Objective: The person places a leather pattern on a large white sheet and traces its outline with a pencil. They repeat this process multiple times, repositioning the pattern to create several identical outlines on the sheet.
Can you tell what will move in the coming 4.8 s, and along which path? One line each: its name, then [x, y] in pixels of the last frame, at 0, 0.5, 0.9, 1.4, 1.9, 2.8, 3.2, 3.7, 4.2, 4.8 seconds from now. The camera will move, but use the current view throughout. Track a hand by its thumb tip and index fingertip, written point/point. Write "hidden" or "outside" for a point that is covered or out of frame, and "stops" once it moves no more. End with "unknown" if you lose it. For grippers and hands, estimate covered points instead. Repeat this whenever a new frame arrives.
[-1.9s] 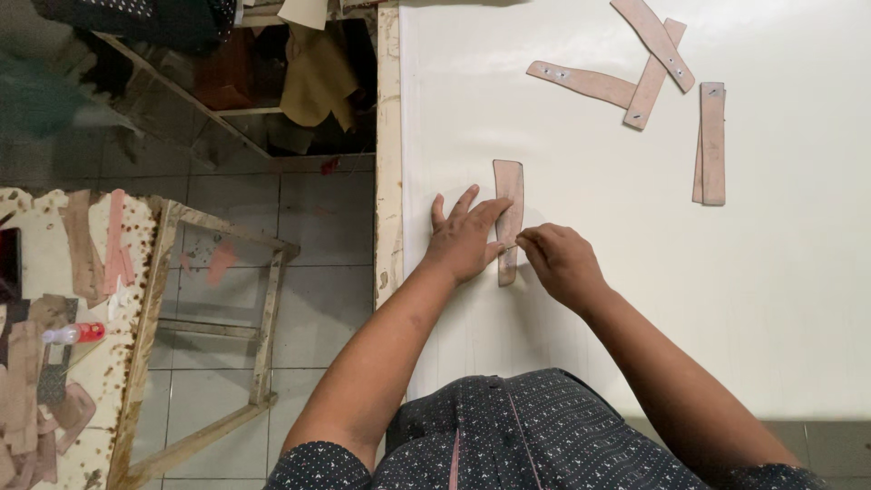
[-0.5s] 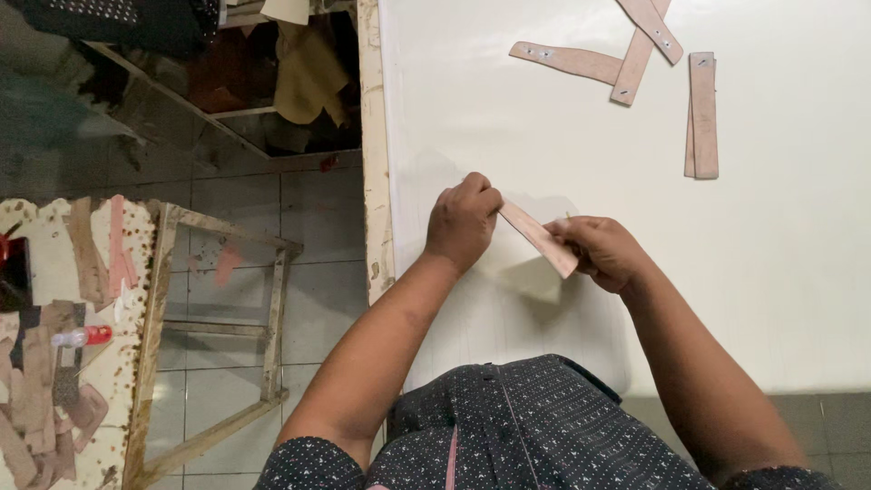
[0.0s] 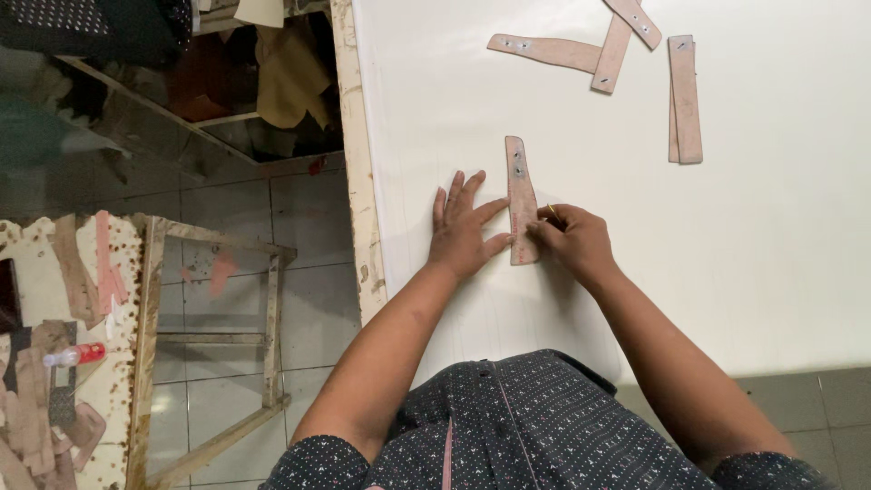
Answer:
small thin pencil: [551, 211] [544, 219] [544, 217] [545, 222] [546, 227] [512, 173] [512, 135] [532, 168] [546, 261] [518, 266]
left hand: [508, 241]/[507, 200] [504, 238]/[505, 198] [505, 239]/[505, 198] [506, 241]/[506, 211] [505, 246]/[505, 214] [512, 256]/[518, 234] [512, 251]/[521, 212] [515, 244]/[523, 221] [513, 252]/[519, 215] [515, 249]/[520, 198]
right hand: [536, 224]/[541, 214] [535, 234]/[534, 212] [535, 234]/[534, 212] [535, 238]/[536, 215] [535, 240]/[535, 218] [510, 180]/[514, 182] [512, 134]/[514, 134] [535, 168]/[536, 169] [549, 265]/[549, 259] [523, 275]/[522, 266]

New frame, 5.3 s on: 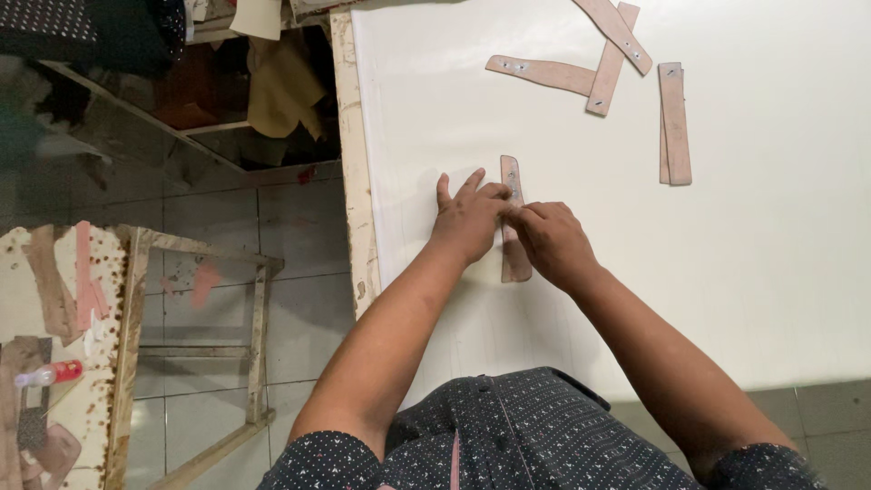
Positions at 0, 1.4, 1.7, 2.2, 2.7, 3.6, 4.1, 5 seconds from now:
tapered tan leather pattern: [513, 220] [518, 224] [527, 225] [570, 224] [530, 206] stops
small thin pencil: [509, 215] [539, 211] [558, 211] [590, 212] hidden hidden hidden [554, 221]
left hand: [500, 216]/[517, 215] [512, 246]/[505, 197] [515, 249]/[502, 189] [484, 232]/[475, 191] [495, 244]/[488, 202] [517, 259]/[508, 210] [518, 255]/[509, 207] [519, 253]/[523, 222]
right hand: [516, 227]/[510, 219] [542, 205]/[541, 201] [537, 219]/[542, 216] [572, 218]/[578, 207] [539, 238]/[538, 199] [539, 247]/[537, 214] [537, 245]/[539, 211] [541, 227]/[540, 209]

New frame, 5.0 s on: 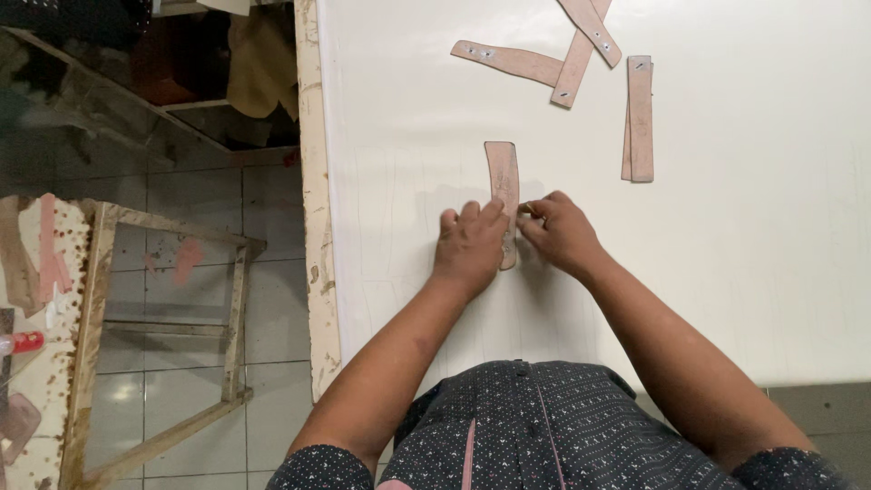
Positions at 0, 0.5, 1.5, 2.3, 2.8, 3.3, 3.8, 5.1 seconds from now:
tapered tan leather pattern: [506, 201] [508, 207] [510, 203] [510, 206] [511, 207] [508, 210] [510, 209] [521, 219]
small thin pencil: [533, 215] [499, 201] [523, 137] [524, 268] [513, 272] [503, 205] [516, 237] [578, 236]
left hand: [497, 245]/[503, 214] [517, 254]/[499, 213] [507, 245]/[512, 214] [505, 245]/[509, 213] [506, 247]/[512, 208] [496, 207]/[507, 209] [502, 224]/[502, 209] [481, 207]/[476, 201]
right hand: [519, 220]/[521, 202] [494, 201]/[501, 204] [523, 139]/[524, 140] [524, 272]/[528, 268] [513, 277]/[515, 269] [512, 213]/[509, 206] [522, 244]/[522, 238] [577, 211]/[553, 223]

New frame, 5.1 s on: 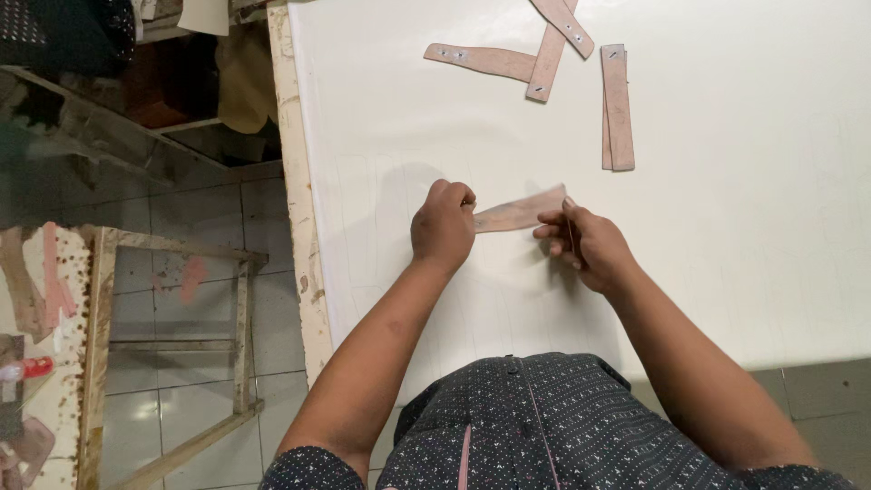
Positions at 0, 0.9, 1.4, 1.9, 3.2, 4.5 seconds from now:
tapered tan leather pattern: [510, 215] [548, 188] [523, 196] [520, 203] [521, 207] [524, 210]
small thin pencil: [569, 229] [542, 227] [551, 224] [556, 228] [557, 235] [522, 195]
left hand: [470, 206]/[465, 201] [507, 244]/[498, 208] [513, 257]/[514, 212] [507, 261]/[509, 220] [511, 263]/[513, 224] [528, 255]/[513, 221]
right hand: [566, 204]/[544, 217] [535, 234]/[544, 214] [539, 236]/[543, 218] [541, 248]/[538, 225] [542, 250]/[540, 225] [515, 205]/[520, 205]

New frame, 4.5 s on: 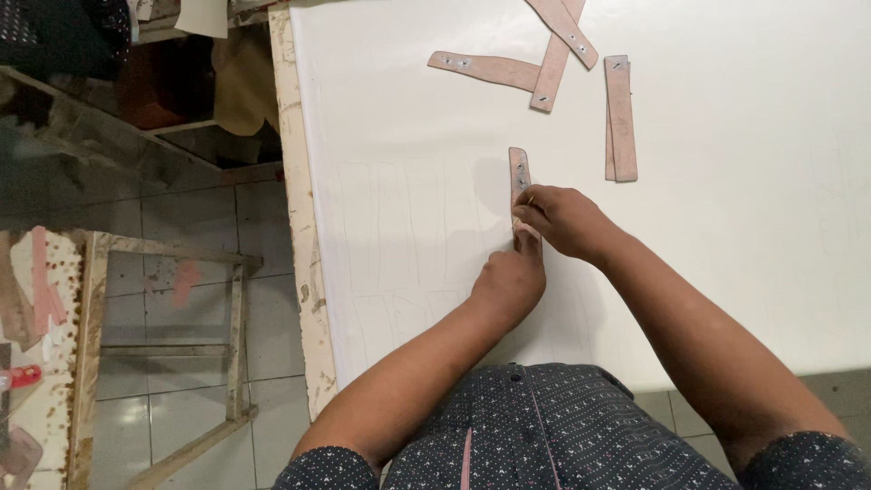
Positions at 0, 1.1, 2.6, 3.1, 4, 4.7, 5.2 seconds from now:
small thin pencil: [523, 203] [522, 144] [531, 278] [521, 258] [537, 167] [532, 180] [566, 167]
left hand: [528, 263]/[513, 228] [522, 252]/[526, 214] [517, 258]/[527, 213] [510, 224]/[518, 223] [515, 231]/[522, 213] [516, 233]/[520, 213] [513, 232]/[518, 200]
right hand: [516, 213]/[521, 213] [524, 146]/[526, 146] [532, 285]/[534, 279] [525, 268]/[526, 264] [538, 169]/[541, 165] [536, 180]/[541, 176] [563, 169]/[563, 165]

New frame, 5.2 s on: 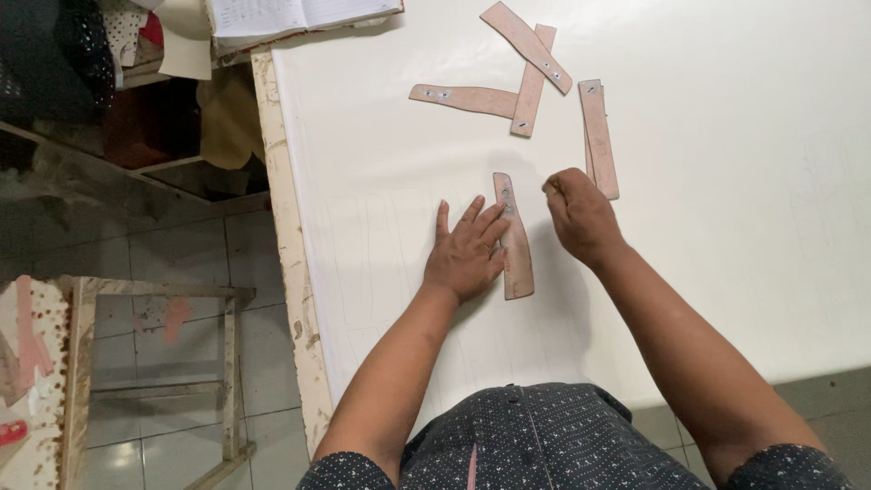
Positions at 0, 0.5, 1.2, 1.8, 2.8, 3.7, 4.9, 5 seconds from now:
tapered tan leather pattern: [514, 237] [511, 240] [513, 203] [523, 220] [523, 223] stops
small thin pencil: [548, 186] hidden hidden hidden hidden [520, 191] [522, 158] [532, 158]
stack of straight tan pattern strips: [597, 139] [603, 94] [594, 85] stops
left hand: [502, 252]/[505, 220] [499, 255]/[497, 214] [491, 248]/[473, 199] [522, 269]/[506, 214] [524, 274]/[508, 218] [534, 259]/[523, 223] [534, 266]/[532, 256] [532, 259]/[532, 246]
right hand: [546, 189]/[545, 184] [606, 162]/[610, 138] [527, 208]/[526, 198] [543, 260]/[541, 228] [541, 262]/[538, 229] [521, 194]/[523, 198] [523, 160]/[525, 161] [532, 158]/[534, 158]

